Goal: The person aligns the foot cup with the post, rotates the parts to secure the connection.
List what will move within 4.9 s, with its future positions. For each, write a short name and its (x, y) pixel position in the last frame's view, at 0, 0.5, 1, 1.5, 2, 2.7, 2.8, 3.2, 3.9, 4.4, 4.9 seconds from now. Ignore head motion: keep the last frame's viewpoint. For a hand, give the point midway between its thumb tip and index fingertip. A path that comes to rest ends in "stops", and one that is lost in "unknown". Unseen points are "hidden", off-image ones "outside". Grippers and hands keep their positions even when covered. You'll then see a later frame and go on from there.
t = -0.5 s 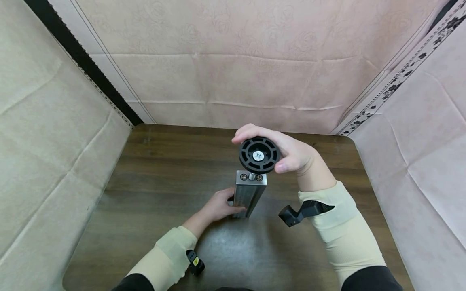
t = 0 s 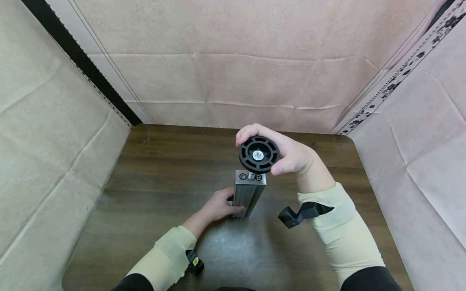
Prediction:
right hand: (253, 157) (252, 156) (249, 156) (250, 152) (254, 154) (267, 137) (267, 135) (258, 140) (251, 156) stops

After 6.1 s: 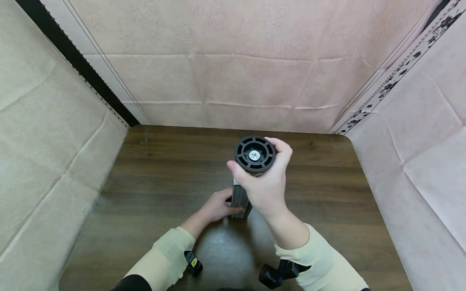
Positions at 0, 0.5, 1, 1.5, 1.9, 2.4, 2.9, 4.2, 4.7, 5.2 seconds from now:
right hand: (247, 151) (249, 151) (257, 137) (247, 150) (248, 160) (248, 160) (242, 154) (253, 146) (256, 148) (248, 161)

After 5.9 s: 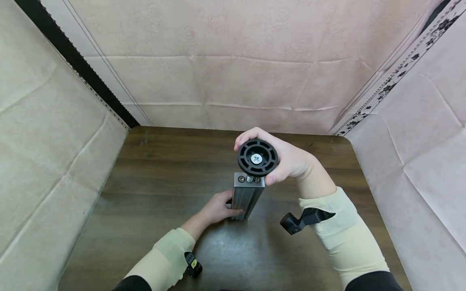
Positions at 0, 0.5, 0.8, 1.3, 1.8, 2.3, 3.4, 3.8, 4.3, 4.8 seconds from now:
right hand: (251, 163) (249, 162) (247, 160) (246, 155) (251, 155) (261, 141) (250, 160) (250, 163) (248, 162) (247, 159)

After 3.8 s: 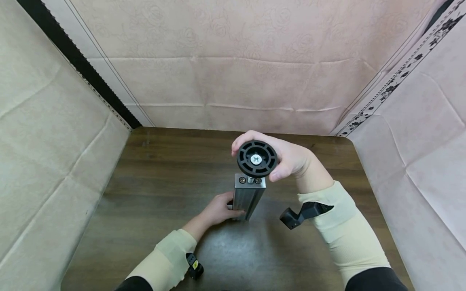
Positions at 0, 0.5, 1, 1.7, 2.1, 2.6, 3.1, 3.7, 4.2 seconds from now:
right hand: (250, 164) (249, 163) (248, 160) (246, 156) (249, 155) (255, 150) (251, 154) (250, 163) (251, 163)

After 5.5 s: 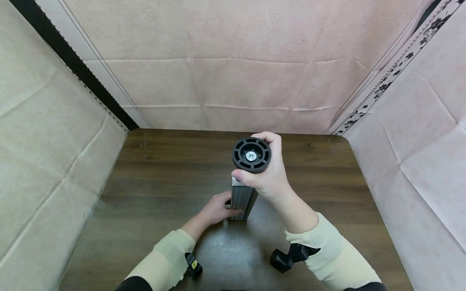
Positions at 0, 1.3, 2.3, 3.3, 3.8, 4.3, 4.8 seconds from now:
black foot cup with threaded stem: (251, 156) (251, 157) (251, 157) (249, 152) (239, 132) (249, 135) (258, 139)
aluminum post with end plate: (243, 196) (243, 197) (244, 196) (239, 192) (231, 179) (230, 176) (232, 174)
left hand: (242, 203) (242, 204) (241, 204) (236, 200) (228, 192) stops
right hand: (243, 154) (252, 153) (294, 151) (296, 151) (290, 156) (267, 164) (241, 163)

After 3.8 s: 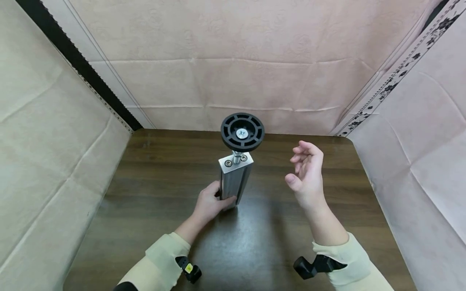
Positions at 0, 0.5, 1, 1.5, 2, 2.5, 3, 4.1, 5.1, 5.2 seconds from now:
black foot cup with threaded stem: (242, 133) (252, 137) (261, 141) (267, 139) (269, 133) (284, 130) (293, 136) (308, 147) (303, 158) (298, 158)
aluminum post with end plate: (234, 179) (233, 177) (235, 175) (237, 175) (239, 176) (243, 176) (244, 185) (244, 182) (233, 182) (231, 182)
left hand: (231, 193) (229, 191) (229, 191) (228, 192) (231, 194) (231, 197) (227, 190) (232, 194) (218, 193) (216, 192)
right hand: (293, 157) (270, 166) (244, 164) (240, 160) (241, 161) (251, 161) (253, 165) (255, 174) (249, 174) (249, 173)

